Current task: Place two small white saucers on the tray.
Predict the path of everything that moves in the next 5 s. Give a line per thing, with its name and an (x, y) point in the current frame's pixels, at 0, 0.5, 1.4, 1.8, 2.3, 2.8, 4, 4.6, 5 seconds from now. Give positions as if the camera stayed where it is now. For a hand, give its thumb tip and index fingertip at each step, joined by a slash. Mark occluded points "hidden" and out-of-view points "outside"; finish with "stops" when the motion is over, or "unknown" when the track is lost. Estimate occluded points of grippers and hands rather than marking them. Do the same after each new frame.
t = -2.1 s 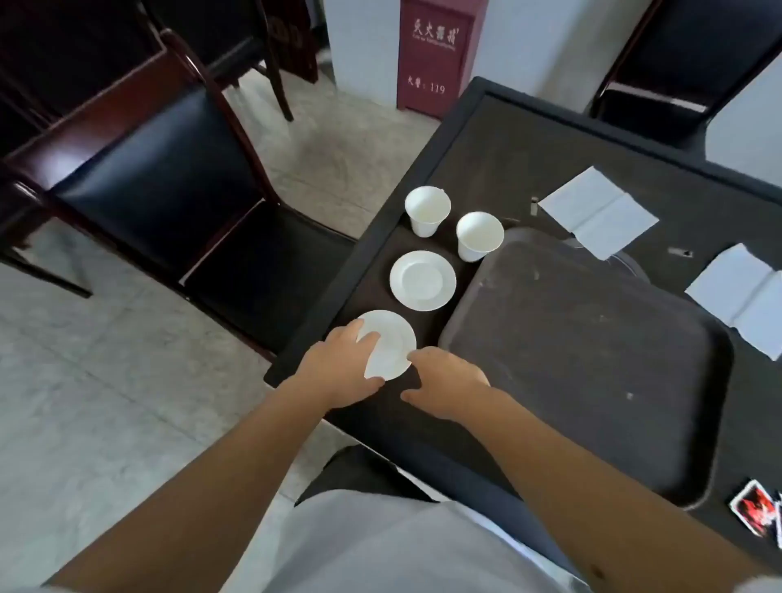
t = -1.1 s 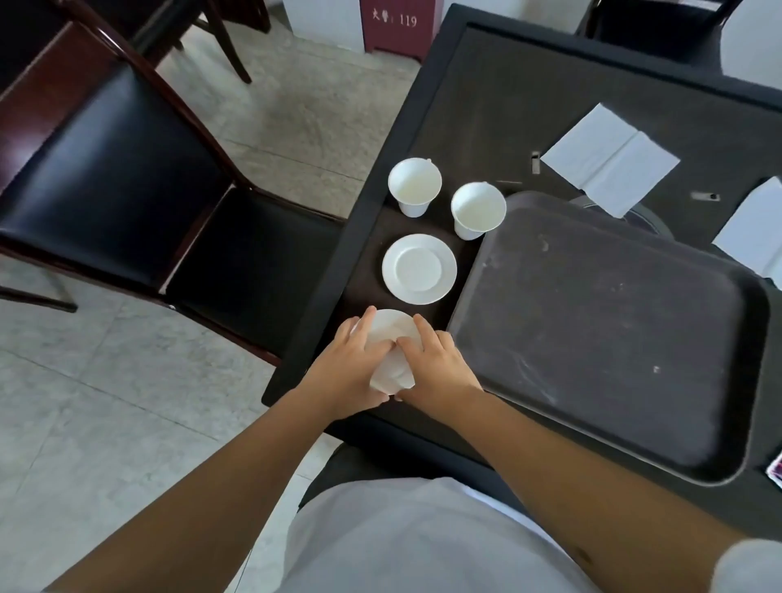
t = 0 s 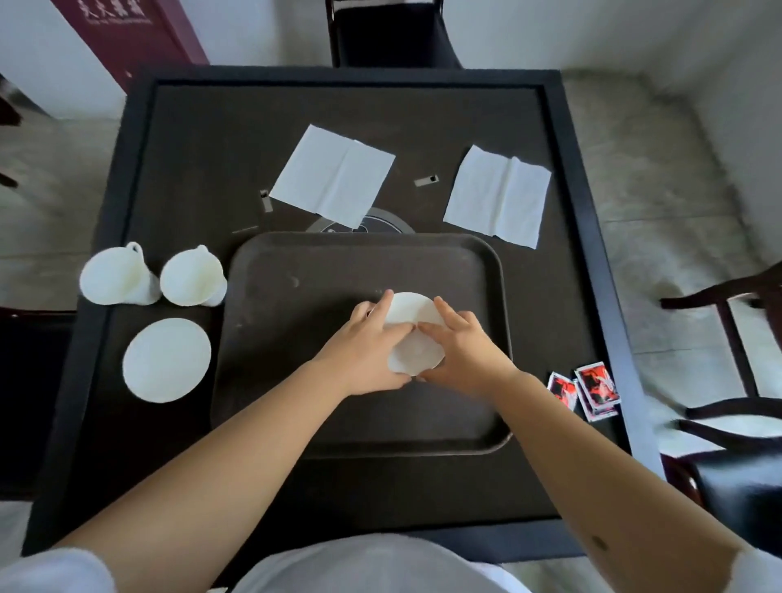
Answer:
small white saucer: (412, 333) (429, 288) stops
small white saucer: (166, 359) (166, 359) (166, 359) (166, 359) (166, 359) (167, 360) (178, 394) (290, 351) (320, 303)
left hand: (410, 376)/(412, 328) (427, 322)/(423, 283) (419, 329)/(419, 282) (343, 359)/(335, 314) (190, 415)/(181, 378) (158, 400)/(145, 349) (159, 442)/(163, 376) (279, 398)/(271, 337) (313, 339)/(302, 292)
right hand: (416, 375)/(417, 318) (433, 323)/(440, 282) (434, 334)/(446, 288) (387, 355)/(397, 319) (239, 405)/(245, 371) (167, 411)/(184, 338) (169, 445)/(192, 357) (291, 400)/(315, 323) (322, 343)/(343, 283)

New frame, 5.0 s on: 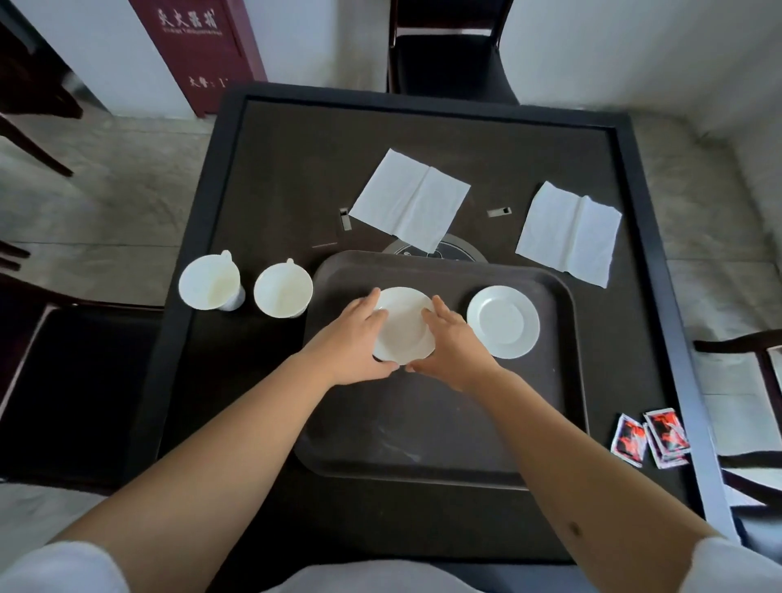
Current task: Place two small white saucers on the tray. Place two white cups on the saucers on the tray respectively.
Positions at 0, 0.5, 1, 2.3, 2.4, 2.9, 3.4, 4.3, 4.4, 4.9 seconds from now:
white cup with handle: (211, 282) (211, 282) (211, 282) (211, 282) (215, 283) (226, 283) (219, 282) (361, 398) (395, 407) (523, 427)
left hand: (396, 361)/(384, 312) (389, 346)/(380, 306) (387, 350)/(375, 306) (211, 323)/(193, 275) (204, 315)/(189, 262) (216, 314)/(214, 251) (216, 311)/(209, 261) (357, 450)/(339, 351) (395, 459)/(377, 359) (531, 476)/(520, 387)
right hand: (406, 366)/(425, 307) (400, 349)/(417, 304) (395, 345)/(418, 312) (221, 319)/(230, 277) (210, 310)/(223, 270) (208, 304)/(230, 258) (210, 306)/(215, 271) (358, 457)/(364, 362) (397, 468)/(406, 366) (527, 484)/(540, 407)

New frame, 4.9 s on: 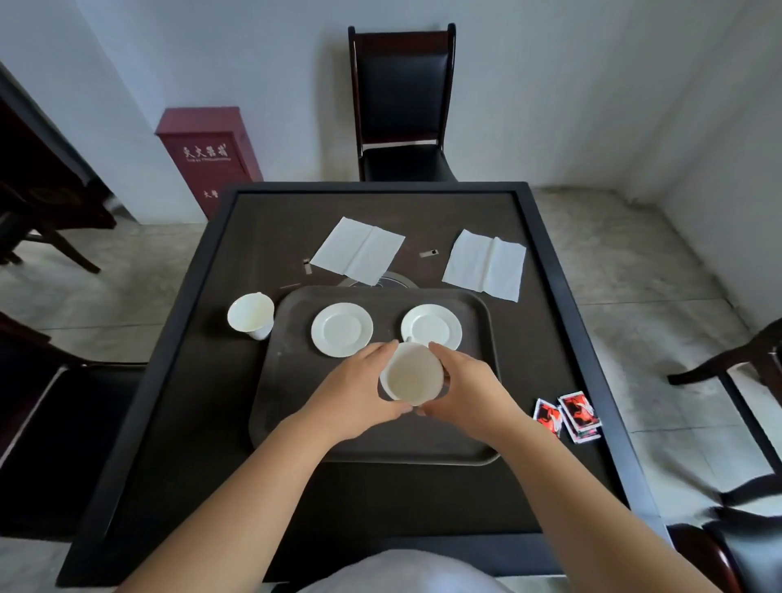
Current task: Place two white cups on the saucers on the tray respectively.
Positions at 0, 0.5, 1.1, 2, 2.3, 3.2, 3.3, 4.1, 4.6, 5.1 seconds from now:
white cup with handle: (413, 374) (444, 350) (438, 319) stops
left hand: (414, 403)/(401, 338) (444, 373)/(427, 319) (438, 335)/(426, 297) (438, 340)/(419, 290) (422, 350)/(404, 308) (348, 439)/(334, 408) (332, 446)/(319, 415) (210, 382)/(210, 354) (229, 323)/(228, 293) (245, 332)/(245, 291)
right hand: (410, 409)/(420, 355) (447, 376)/(452, 331) (441, 333)/(444, 303) (440, 340)/(457, 297) (436, 354)/(456, 307) (385, 446)/(394, 422) (372, 450)/(385, 432) (237, 385)/(256, 370) (235, 328)/(253, 296) (251, 336)/(262, 303)

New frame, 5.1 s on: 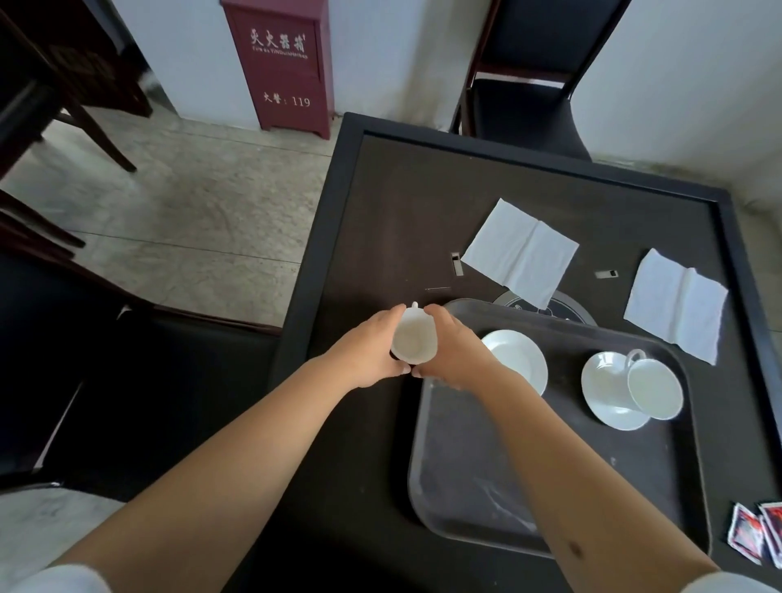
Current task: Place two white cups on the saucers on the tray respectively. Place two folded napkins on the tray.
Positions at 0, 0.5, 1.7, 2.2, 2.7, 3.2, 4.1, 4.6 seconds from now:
white cup with handle: (414, 336) (407, 353) (536, 384) (526, 365) stops
left hand: (411, 367)/(406, 305) (404, 386)/(395, 317) (543, 418)/(534, 351) (529, 391)/(527, 337) (526, 390)/(505, 324) (536, 456)/(512, 391) (725, 507)/(702, 436) (760, 380)/(751, 345)
right hand: (411, 367)/(421, 320) (404, 389)/(414, 341) (542, 418)/(551, 358) (529, 392)/(545, 335) (532, 401)/(559, 335) (576, 486)/(592, 426) (717, 523)/(735, 457) (737, 397)/(740, 365)

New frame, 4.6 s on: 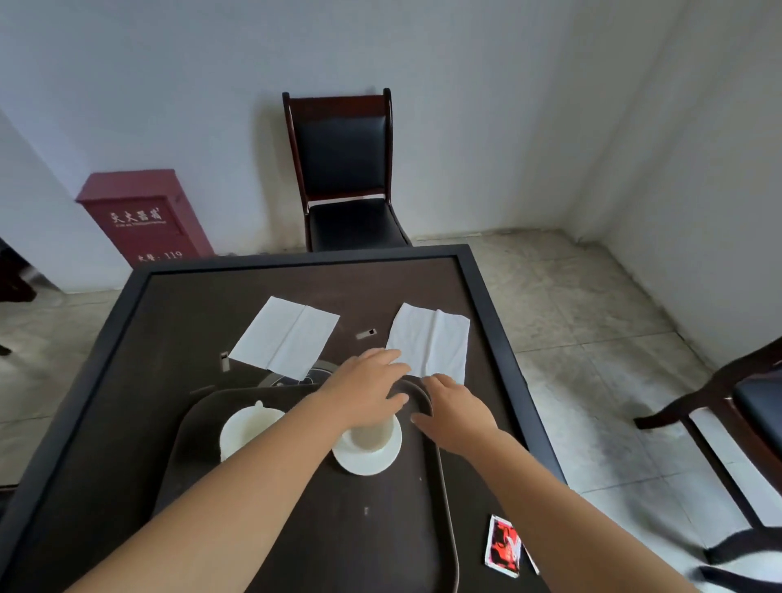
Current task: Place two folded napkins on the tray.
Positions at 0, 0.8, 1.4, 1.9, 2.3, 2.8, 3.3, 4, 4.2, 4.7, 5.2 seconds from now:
wrinkled white paper napkin: (429, 344) (429, 340) (410, 333) (405, 331) (405, 332) (408, 336) (407, 336) (410, 352) stops
left hand: (405, 390)/(408, 362) (396, 356)/(412, 342) (394, 354)/(397, 339) (400, 354)/(397, 341) (411, 358)/(409, 342) (391, 318)/(392, 302) (391, 308)/(393, 311) (395, 354)/(392, 352) (396, 337)/(398, 333) (381, 332)/(384, 334) (389, 333)/(393, 338)
right hand: (412, 411)/(422, 381) (426, 360)/(438, 345) (436, 359)/(442, 349) (420, 362)/(430, 353) (424, 356)/(440, 337) (436, 359)/(440, 334) (441, 331)/(463, 319) (453, 333)/(445, 333) (438, 341)/(443, 336) (437, 346)/(440, 348) (438, 357)/(437, 354)

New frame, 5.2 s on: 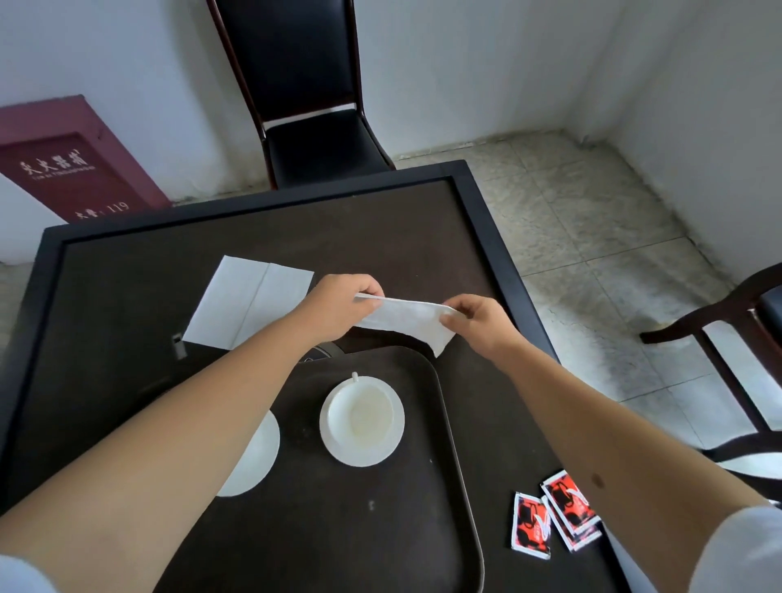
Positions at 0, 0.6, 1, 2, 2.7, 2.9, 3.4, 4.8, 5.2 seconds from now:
wrinkled white paper napkin: (404, 320) (346, 479) outside (254, 588) (245, 591) (245, 591) (245, 591) hidden hidden
left hand: (376, 296)/(382, 303) (260, 439)/(263, 464) outside outside/(172, 555) outside outside outside/(168, 574) (236, 325)/(231, 290) (210, 337)/(225, 297)
right hand: (441, 318)/(440, 315) (418, 449)/(406, 460) (331, 576)/(322, 589) (307, 572)/(309, 541) outside outside outside/(266, 585) (274, 285)/(288, 263) (284, 278)/(292, 258)

